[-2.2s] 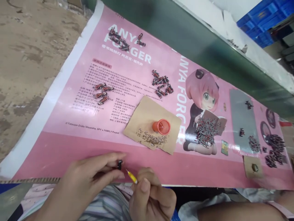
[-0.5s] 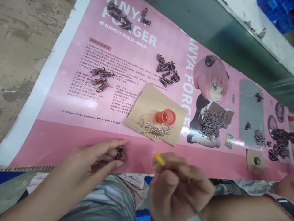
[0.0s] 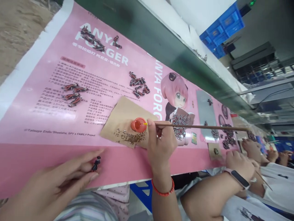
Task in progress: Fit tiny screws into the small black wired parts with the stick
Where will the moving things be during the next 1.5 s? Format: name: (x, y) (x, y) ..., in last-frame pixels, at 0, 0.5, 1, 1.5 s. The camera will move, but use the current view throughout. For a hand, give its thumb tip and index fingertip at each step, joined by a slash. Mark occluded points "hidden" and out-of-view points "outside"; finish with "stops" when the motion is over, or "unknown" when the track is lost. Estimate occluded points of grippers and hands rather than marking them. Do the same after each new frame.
wooden stick with yellow needle tip: (195, 126) (212, 147) (124, 197) (147, 180)
right hand: (150, 121)/(149, 128) (158, 125)/(153, 131) (114, 173)/(109, 197) (124, 151)/(126, 158)

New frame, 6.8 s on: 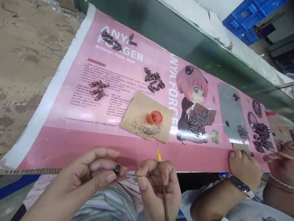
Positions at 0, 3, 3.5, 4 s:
wooden stick with yellow needle tip: (164, 187) (154, 192) (154, 195) (155, 198)
small black part: (117, 169) hidden hidden (118, 179)
small red and black elongated part: (131, 176) (127, 185) (124, 183) (122, 181)
right hand: (142, 175)/(156, 184) (123, 182)/(145, 199) unknown

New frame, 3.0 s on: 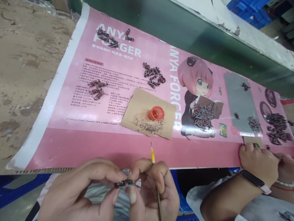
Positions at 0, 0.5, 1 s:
wooden stick with yellow needle tip: (157, 189) (158, 192) (158, 195)
small red and black elongated part: (130, 182) (127, 180) (125, 178)

